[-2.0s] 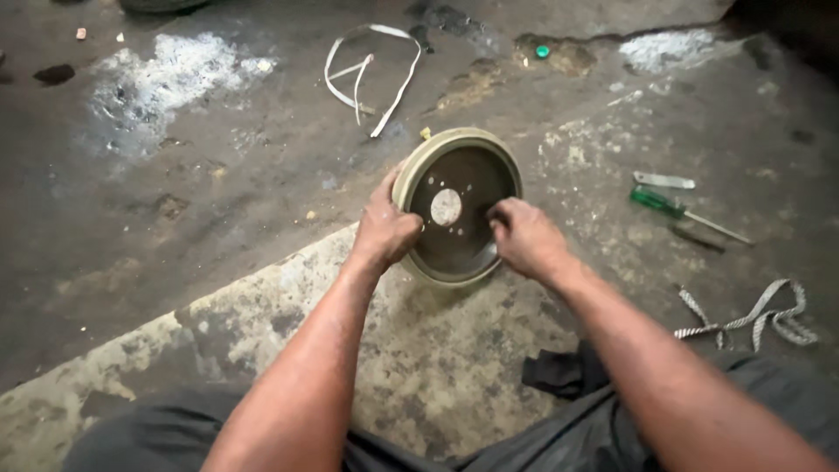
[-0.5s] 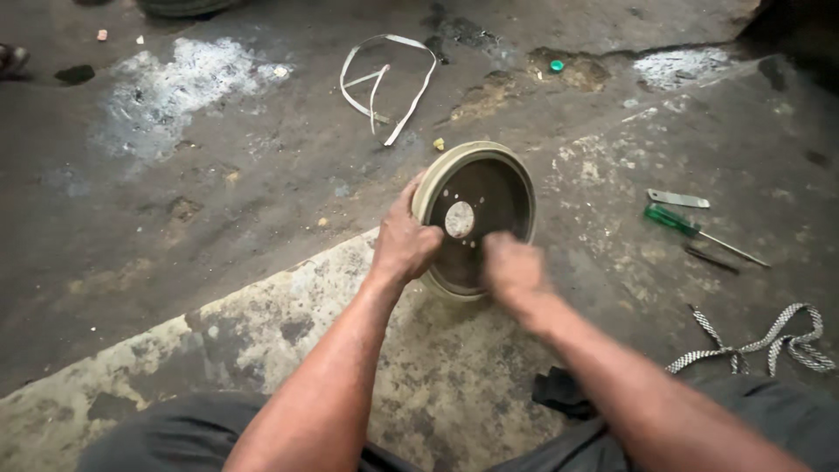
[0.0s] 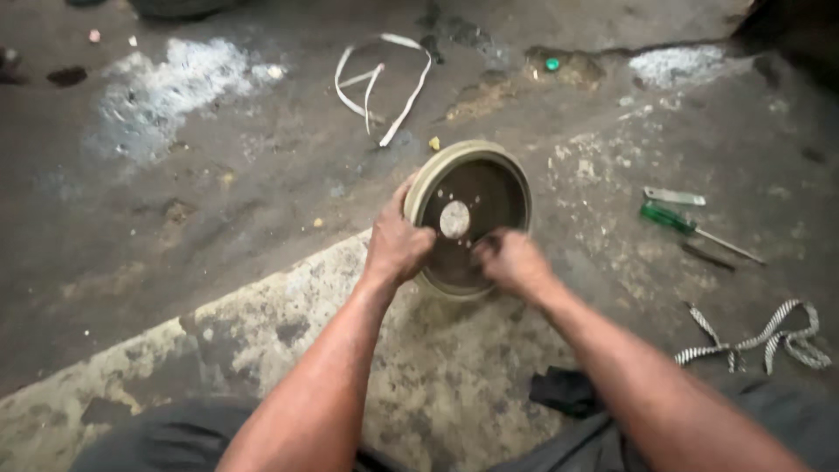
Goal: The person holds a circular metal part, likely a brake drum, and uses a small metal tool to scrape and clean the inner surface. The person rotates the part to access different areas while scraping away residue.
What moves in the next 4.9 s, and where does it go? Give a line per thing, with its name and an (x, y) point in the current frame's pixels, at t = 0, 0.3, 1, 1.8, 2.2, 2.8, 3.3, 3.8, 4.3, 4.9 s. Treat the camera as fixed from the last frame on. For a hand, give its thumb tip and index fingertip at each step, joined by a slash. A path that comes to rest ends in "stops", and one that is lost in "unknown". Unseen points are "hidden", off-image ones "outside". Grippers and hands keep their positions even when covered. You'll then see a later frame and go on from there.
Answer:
small flat gray scraping piece: (482, 248) (471, 260) (500, 232) (459, 257) (455, 253) (458, 260) (505, 234) (460, 269) (477, 263) (471, 274)
right hand: (482, 240)/(488, 232) (476, 252)/(478, 249) (490, 241)/(491, 236) (462, 263)/(464, 258) (450, 255)/(456, 252) (460, 262)/(464, 257) (490, 240)/(499, 232) (465, 274)/(462, 267) (478, 264)/(479, 255) (473, 268)/(467, 267)

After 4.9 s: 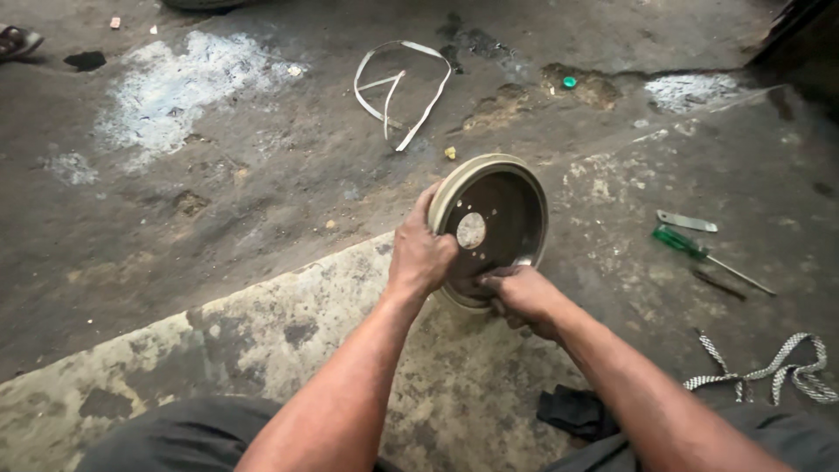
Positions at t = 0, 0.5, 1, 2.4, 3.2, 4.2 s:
small flat gray scraping piece: (490, 285) (525, 251) (499, 269) (503, 268) (518, 257) (472, 265)
right hand: (493, 279)/(486, 277) (519, 259)/(521, 257) (501, 268)/(500, 274) (499, 274)/(500, 272) (501, 270)/(510, 263) (477, 282)/(470, 264)

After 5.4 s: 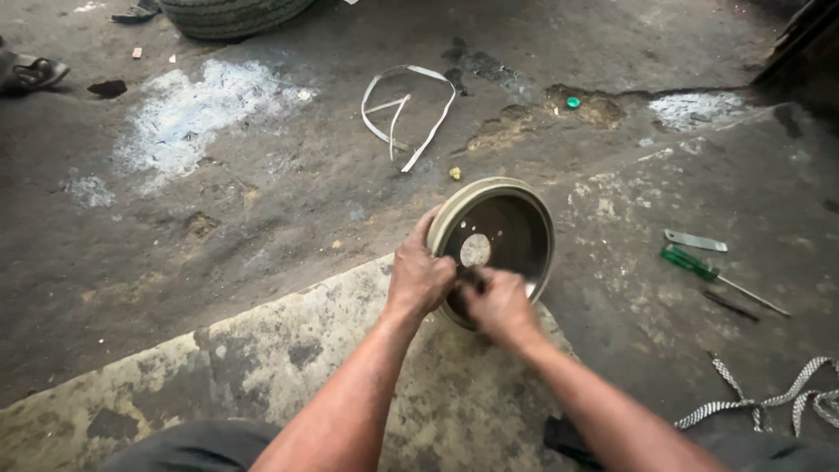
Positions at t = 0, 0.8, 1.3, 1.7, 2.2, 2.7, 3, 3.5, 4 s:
round metal brake drum: (490, 253) (489, 248) (490, 254) (491, 249) (480, 253) (481, 236) (485, 248) (484, 250) (485, 255)
small flat gray scraping piece: (472, 279) (487, 272) (502, 272) (467, 280) (509, 280) (475, 273) (478, 288) (508, 278) (499, 290)
left hand: (443, 252)/(443, 199) (441, 256)/(442, 202) (442, 254)/(442, 202) (443, 256)/(442, 204) (434, 259)/(432, 209) (432, 248)/(425, 197) (437, 254)/(435, 202) stops
right hand: (463, 284)/(468, 276) (477, 277)/(481, 267) (490, 279)/(494, 268) (469, 288)/(471, 273) (501, 282)/(502, 272) (469, 284)/(477, 280) (476, 290)/(486, 280) (489, 281)/(494, 275) (492, 287)/(498, 283)

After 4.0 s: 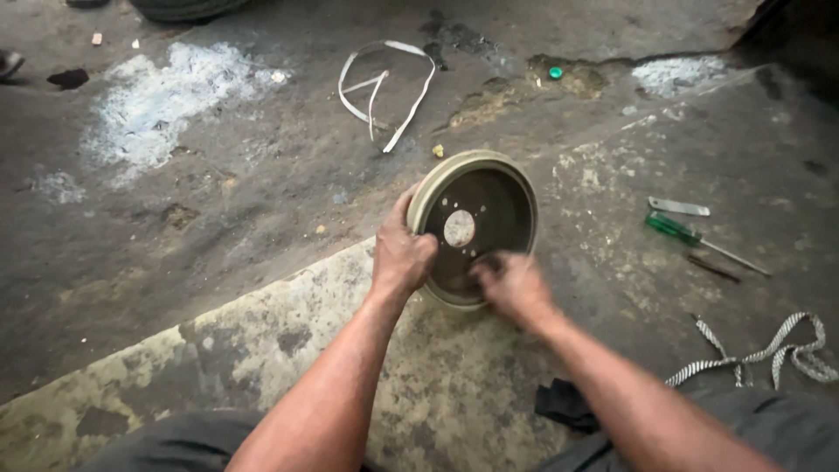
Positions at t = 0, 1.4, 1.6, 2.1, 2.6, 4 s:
round metal brake drum: (472, 229) (471, 231) (470, 223) (466, 221) (496, 219) (499, 187)
small flat gray scraping piece: (488, 265) (487, 260) (476, 254) (451, 266) (582, 190) (615, 140)
left hand: (423, 233)/(421, 181) (422, 233)/(419, 178) (422, 235)/(419, 182) (418, 231)/(415, 176) (467, 227)/(461, 168) (461, 171)/(466, 106)
right hand: (481, 262)/(487, 257) (463, 262)/(468, 255) (466, 258)/(478, 253) (449, 272)/(454, 267) (600, 179)/(581, 184) (649, 136)/(603, 131)

